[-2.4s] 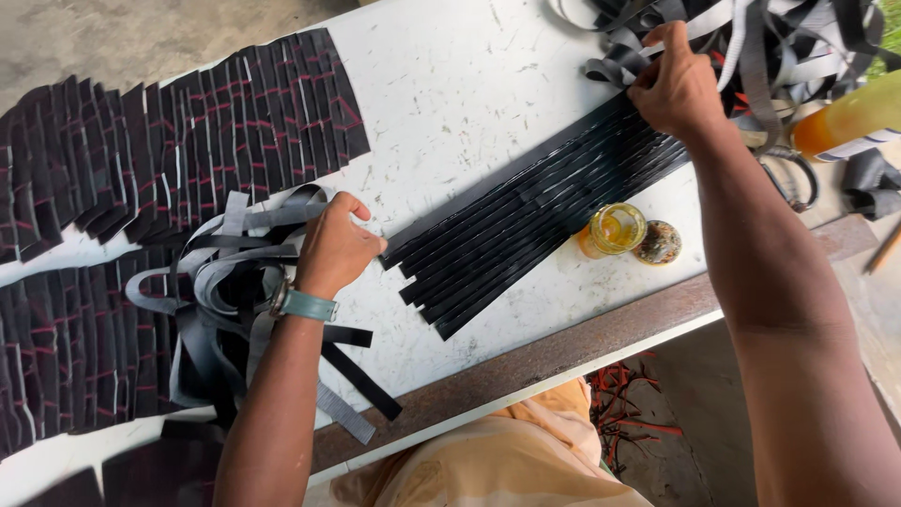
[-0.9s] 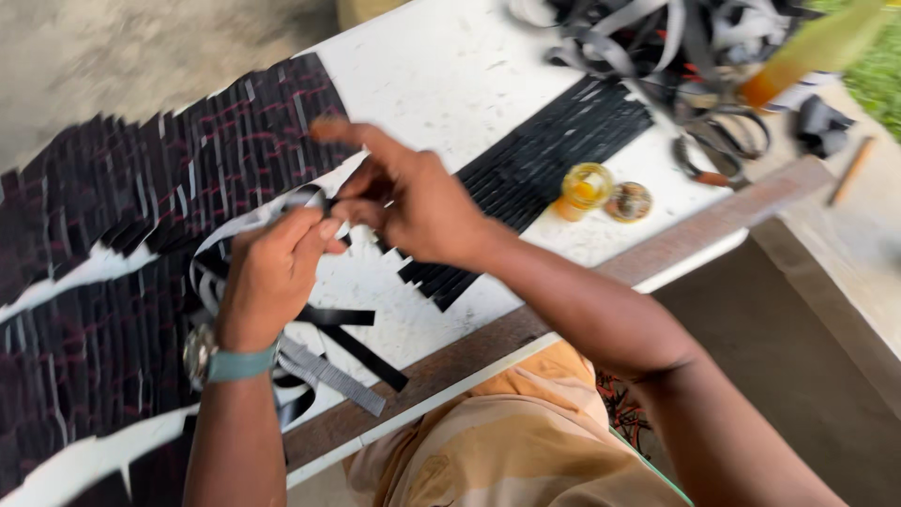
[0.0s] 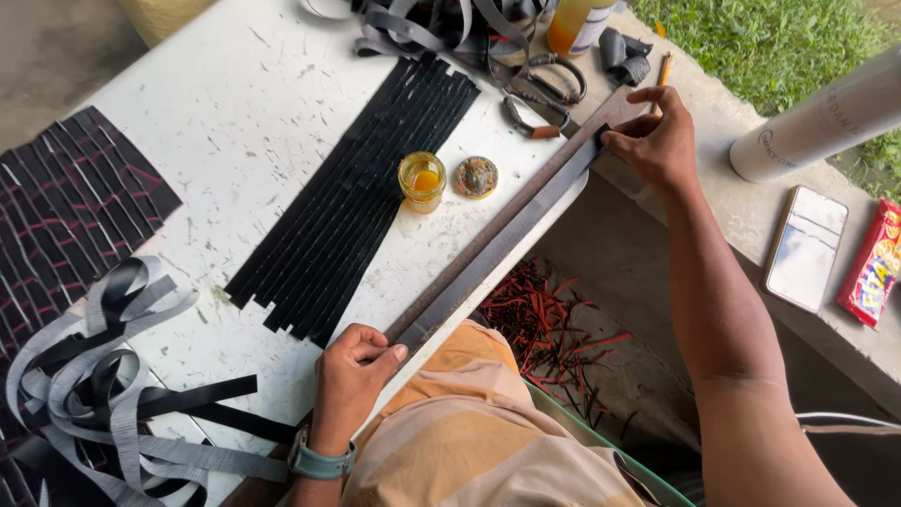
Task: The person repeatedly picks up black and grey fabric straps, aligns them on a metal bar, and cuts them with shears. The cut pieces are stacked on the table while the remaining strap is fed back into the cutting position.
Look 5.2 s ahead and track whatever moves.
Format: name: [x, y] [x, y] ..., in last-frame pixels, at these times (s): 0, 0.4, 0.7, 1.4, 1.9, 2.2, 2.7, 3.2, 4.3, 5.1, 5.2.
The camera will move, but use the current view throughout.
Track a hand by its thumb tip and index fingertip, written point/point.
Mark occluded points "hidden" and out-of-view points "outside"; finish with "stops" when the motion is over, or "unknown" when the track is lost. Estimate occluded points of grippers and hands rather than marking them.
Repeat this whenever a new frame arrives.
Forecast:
black and grey fabric strap: [496, 242] [497, 244] [496, 250] [484, 265] [505, 245] [504, 243] [502, 246] [501, 247] [499, 247] [494, 253] [496, 255]
right hand: [610, 139]/[635, 102] [606, 140]/[644, 61] [484, 182]/[444, 169] [523, 194]/[481, 190] [621, 213]/[619, 139] [615, 207]/[618, 136] [584, 255]/[581, 174] [562, 297]/[533, 231] [505, 339]/[476, 283] [451, 181]/[440, 179] [451, 177]/[438, 175]

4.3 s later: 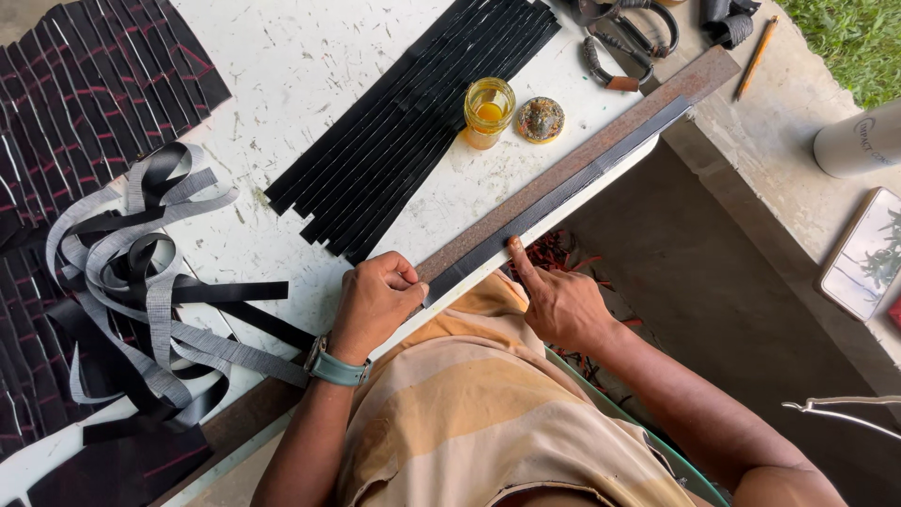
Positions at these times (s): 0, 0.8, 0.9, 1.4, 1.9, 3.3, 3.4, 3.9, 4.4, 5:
black and grey fabric strap: [555, 199] [550, 204] [551, 206] [554, 199] [552, 204] [556, 198] [555, 197] [552, 204] [544, 201] [489, 76]
left hand: [424, 286]/[412, 284] [430, 288]/[416, 281] [431, 289]/[416, 281] [428, 289]/[413, 280] [429, 291]/[417, 282] [430, 288]/[416, 277] [430, 288]/[416, 278] [429, 295]/[416, 277] [426, 293]/[415, 276] [287, 248]/[262, 228]
right hand: [541, 295]/[523, 233] [518, 123]/[507, 118] [521, 117]/[507, 113] [525, 330]/[528, 233] [501, 328]/[470, 278] [531, 289]/[503, 246] [527, 292]/[493, 257] [696, 104]/[722, 54] [665, 111]/[684, 48] outside

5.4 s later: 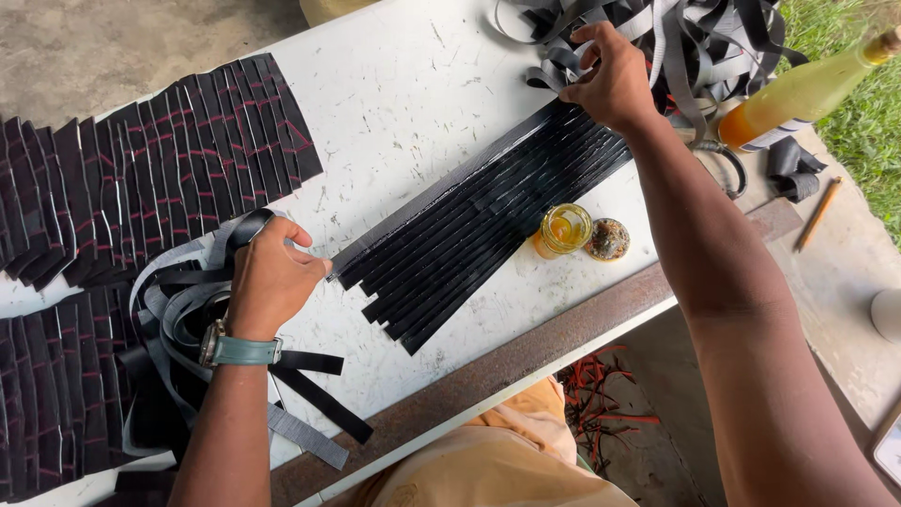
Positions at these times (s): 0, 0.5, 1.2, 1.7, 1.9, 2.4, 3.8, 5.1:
black and grey fabric strap: hidden hidden hidden [292, 319] [350, 392] [489, 434] [450, 342] [421, 392]
black and grey fabric strap: hidden hidden hidden hidden hidden [334, 418] [361, 347] [362, 343]
black and grey fabric strap: hidden hidden hidden hidden hidden hidden [305, 492] [362, 506]
left hand: [327, 264]/[303, 244] [325, 260]/[305, 242] [273, 245]/[256, 236] [301, 328]/[302, 322] [359, 396]/[359, 392] [496, 461]/[481, 398] [445, 410]/[431, 407] [421, 436]/[416, 420]
right hand: [564, 96]/[579, 39] [542, 96]/[550, 46] [561, 84]/[586, 60] [495, 233]/[483, 192] [403, 410]/[339, 405] [551, 428]/[547, 391] [545, 450]/[503, 394] [531, 407]/[534, 271]

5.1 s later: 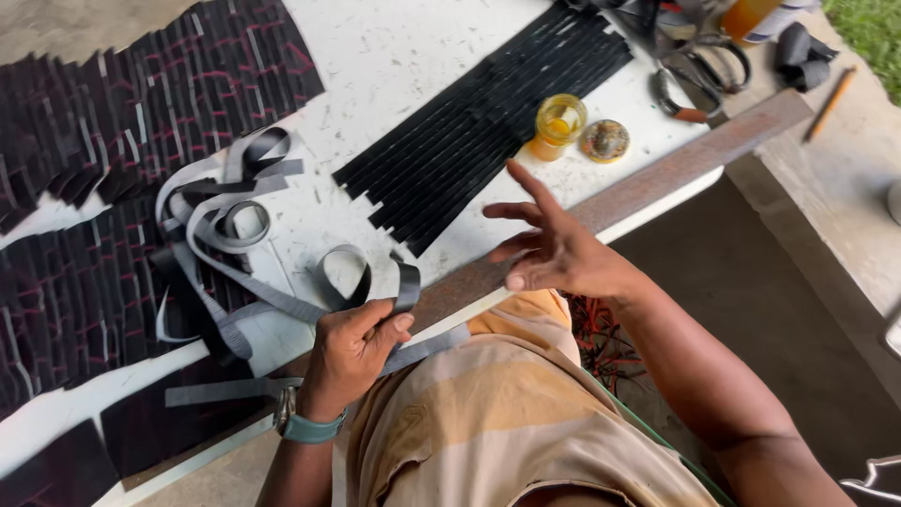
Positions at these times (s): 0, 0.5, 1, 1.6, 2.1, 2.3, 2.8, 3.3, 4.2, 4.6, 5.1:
black and grey fabric strap: [408, 284] [459, 327] [551, 277] [602, 220] [599, 217] [606, 217] [602, 229] [604, 227] [607, 224] stops
left hand: [408, 321]/[404, 312] [436, 367]/[438, 350] [479, 324]/[481, 308] [470, 294]/[462, 289] [476, 282]/[467, 268] [483, 277]/[479, 271] [475, 295]/[458, 290] [479, 292]/[459, 281] [483, 300]/[467, 276] [479, 298]/[466, 272] [474, 296]/[460, 277]
right hand: [507, 288]/[512, 165] [478, 276]/[440, 207] [630, 232]/[626, 180] [757, 146]/[811, 89] [745, 156]/[793, 101] [749, 155]/[795, 100] [738, 159]/[788, 104] [742, 186]/[774, 122] [636, 137]/[582, 122] [602, 125]/[555, 135] [782, 201]/[820, 88]

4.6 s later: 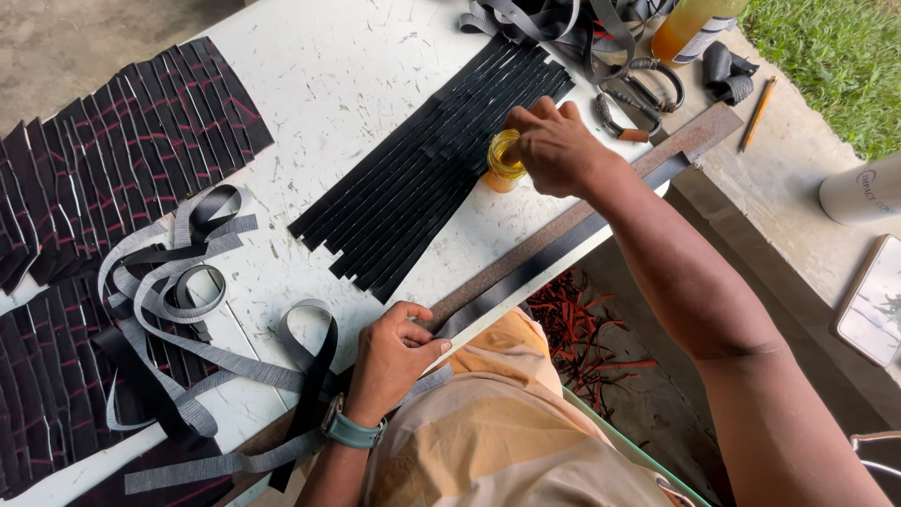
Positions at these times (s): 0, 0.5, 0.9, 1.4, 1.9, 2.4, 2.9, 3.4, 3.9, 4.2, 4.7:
right hand: [546, 157]/[503, 169] [720, 226]/[737, 120] [682, 242]/[695, 166] [670, 244]/[689, 170] [640, 290]/[627, 211] [593, 268]/[580, 234] [543, 168]/[499, 168] [562, 164]/[510, 163] [597, 344]/[596, 227] [569, 343]/[581, 247] [537, 366]/[513, 292]

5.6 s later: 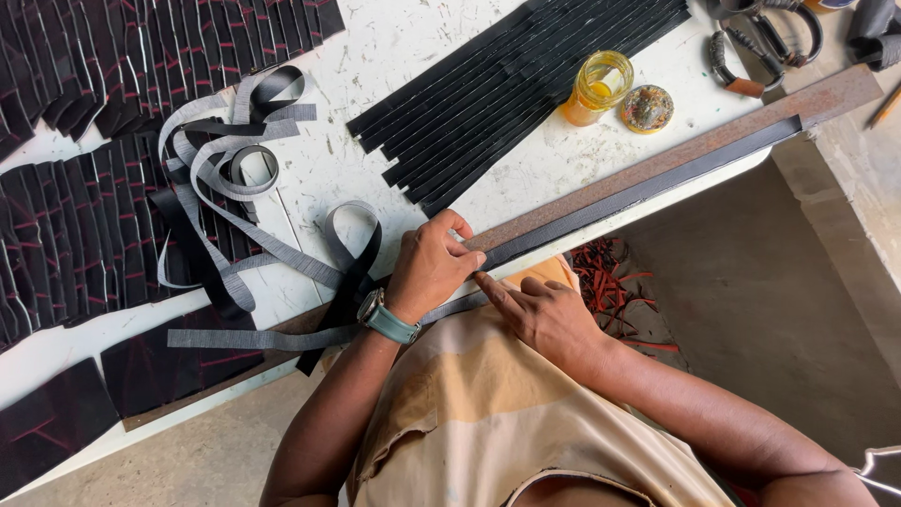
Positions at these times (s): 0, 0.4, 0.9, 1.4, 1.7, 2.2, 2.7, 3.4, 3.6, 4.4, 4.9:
black and grey fabric strap: [636, 192] [635, 189] [629, 195] [627, 193] [617, 194] [621, 197] [628, 62] [455, 52] [453, 50] [468, 45] [458, 24]
black and grey fabric strap: [276, 86] [276, 86] [276, 86] [276, 86] [276, 86] [276, 86] [276, 86] [276, 86] [276, 86] [284, 75] [160, 42]
left hand: [481, 255]/[466, 234] [478, 255]/[464, 236] [480, 255]/[463, 237] [480, 255]/[464, 236] [478, 257]/[464, 238] [482, 257]/[472, 235] [405, 206]/[398, 200] [328, 114]/[303, 97] [325, 115]/[300, 97] [295, 92]/[281, 87] [124, 32]/[114, 34]
right hand: [505, 320]/[484, 273] [521, 314]/[503, 261] [594, 280]/[564, 232] [621, 253]/[608, 217] [796, 155]/[816, 122] [805, 113]/[854, 45] outside outside outside outside outside

